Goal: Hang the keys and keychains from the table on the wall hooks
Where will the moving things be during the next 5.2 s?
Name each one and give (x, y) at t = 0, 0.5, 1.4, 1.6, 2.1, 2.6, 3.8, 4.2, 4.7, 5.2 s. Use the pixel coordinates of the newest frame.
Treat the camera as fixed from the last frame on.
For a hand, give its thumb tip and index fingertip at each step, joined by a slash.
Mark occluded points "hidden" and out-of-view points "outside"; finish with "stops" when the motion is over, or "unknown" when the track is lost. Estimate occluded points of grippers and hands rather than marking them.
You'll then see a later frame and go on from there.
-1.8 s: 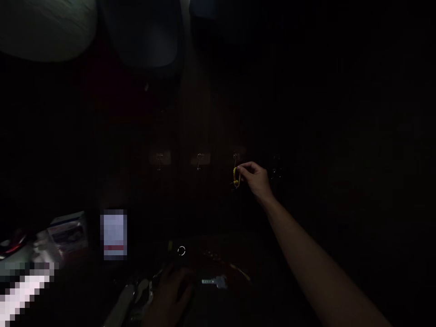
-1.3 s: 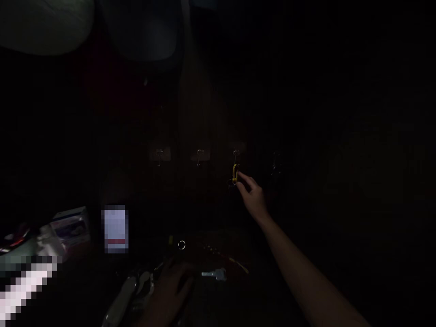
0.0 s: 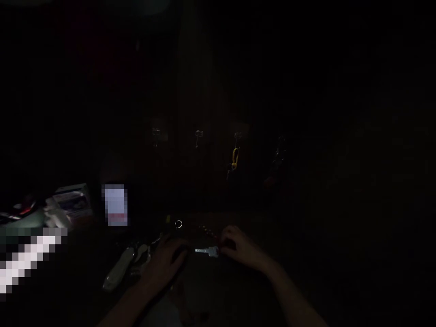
silver keys on red loop: (211, 251) (208, 247) (203, 241) (204, 238) (210, 240) (211, 236) (234, 167) stops
left hand: (185, 252)/(191, 248) (197, 259)/(202, 239) (201, 236)/(205, 227) (205, 247)/(203, 228) (200, 238)/(210, 240) (200, 240)/(209, 234) (205, 253)/(209, 250) (206, 253)/(210, 253) stops
right hand: (222, 251)/(220, 247) (215, 235)/(214, 239) (214, 235)/(207, 224) (215, 234)/(209, 233) (226, 219)/(228, 226) (224, 210)/(225, 217) (237, 142)/(237, 142) (241, 149)/(238, 149) (239, 192)/(233, 189) (227, 226)/(222, 225)

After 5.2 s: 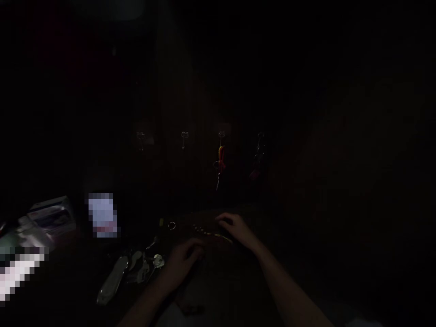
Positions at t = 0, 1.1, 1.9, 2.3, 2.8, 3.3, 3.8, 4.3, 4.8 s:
small dark keychain: hidden (207, 239) (204, 233) (204, 231) (205, 229) (215, 199) (222, 149) (221, 150) (222, 161)
left hand: (202, 248)/(207, 248) (201, 246)/(207, 236) (196, 240)/(204, 234) (200, 245)/(201, 236) (199, 243)/(201, 236) stops
right hand: (219, 221)/(215, 221) (208, 234)/(208, 234) (204, 224)/(201, 223) (206, 221)/(205, 223) (207, 220)/(207, 221) (216, 191)/(213, 191) (223, 140)/(223, 139) (221, 141)/(220, 140) (222, 159)/(224, 149)

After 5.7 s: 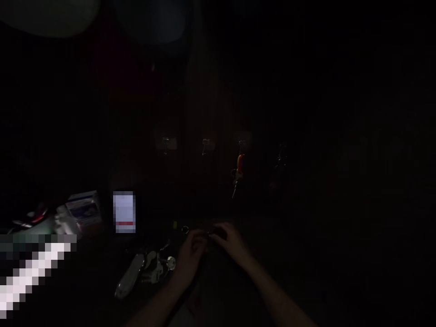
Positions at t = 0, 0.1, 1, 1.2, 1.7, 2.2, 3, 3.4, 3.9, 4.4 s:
beaded keychain with metal ring: (212, 233) (213, 235) (219, 225) (221, 222) (227, 219) (228, 216) (238, 166) (252, 148) (249, 177) (240, 183)
left hand: (207, 241)/(205, 234) (207, 242)/(207, 236) (200, 236)/(201, 236) (201, 233)/(203, 236) (195, 235)/(203, 228) (202, 241)/(201, 225) (203, 237)/(202, 232) stops
right hand: (214, 235)/(212, 227) (212, 239)/(211, 232) (221, 228)/(219, 222) (224, 224)/(223, 218) (231, 219)/(230, 214) (233, 216)/(233, 209) (236, 170)/(233, 163) (248, 149)/(248, 146) (245, 174)/(245, 170) (237, 205)/(237, 199)

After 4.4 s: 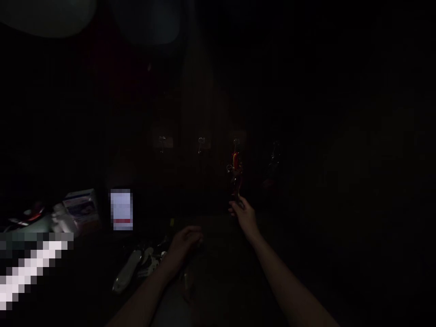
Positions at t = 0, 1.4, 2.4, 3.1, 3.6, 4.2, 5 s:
red cord keychain with pendant: (188, 285) (199, 239) (201, 234) (205, 235) (200, 235) (207, 213) (234, 172)
left hand: (200, 234)/(200, 229) (189, 238)/(192, 233) (198, 235)/(198, 229) (198, 229)/(200, 235) (199, 229)/(201, 237) (201, 235)/(203, 234) (202, 240)/(205, 239)
right hand: (232, 202)/(232, 197) (211, 241)/(205, 236) (206, 241)/(203, 233) (212, 232)/(210, 231) (204, 227)/(204, 230) (211, 194)/(211, 197) (236, 148)/(238, 152)

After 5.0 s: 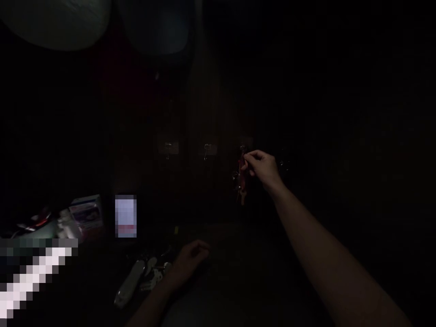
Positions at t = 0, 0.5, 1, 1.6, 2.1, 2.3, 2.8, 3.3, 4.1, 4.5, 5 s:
dark key with yellow-green tag: (176, 230) (176, 230) (176, 230) (176, 230) (176, 231) (183, 235) (203, 249) (206, 247) (200, 226) (206, 167) (207, 163)
left hand: (208, 251)/(211, 250) (208, 252)/(211, 251) (210, 255)/(212, 253) (212, 264)/(218, 263) (175, 241)/(175, 233) (178, 243)/(178, 239) (202, 251)/(202, 252) (205, 246)/(205, 253) (200, 221)/(201, 222) (206, 164)/(206, 166) (209, 157)/(207, 161)
right hand: (243, 154)/(246, 158) (243, 167)/(246, 166) (242, 203)/(243, 194) (220, 242)/(216, 242) (219, 248)/(213, 248) (219, 248)/(213, 248) (210, 256)/(203, 243) (209, 250)/(201, 250) (210, 250)/(205, 253) stops

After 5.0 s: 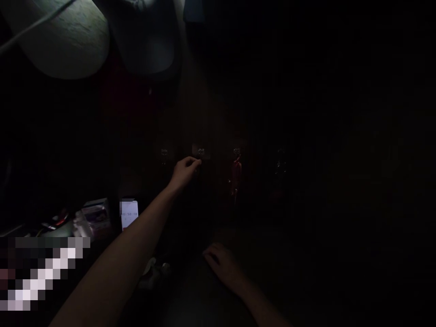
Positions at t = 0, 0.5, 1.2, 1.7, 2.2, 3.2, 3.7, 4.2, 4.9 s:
left hand: (201, 161)/(200, 165) (199, 166)/(199, 166) (158, 211)/(162, 209) (68, 259)/(59, 248) unknown

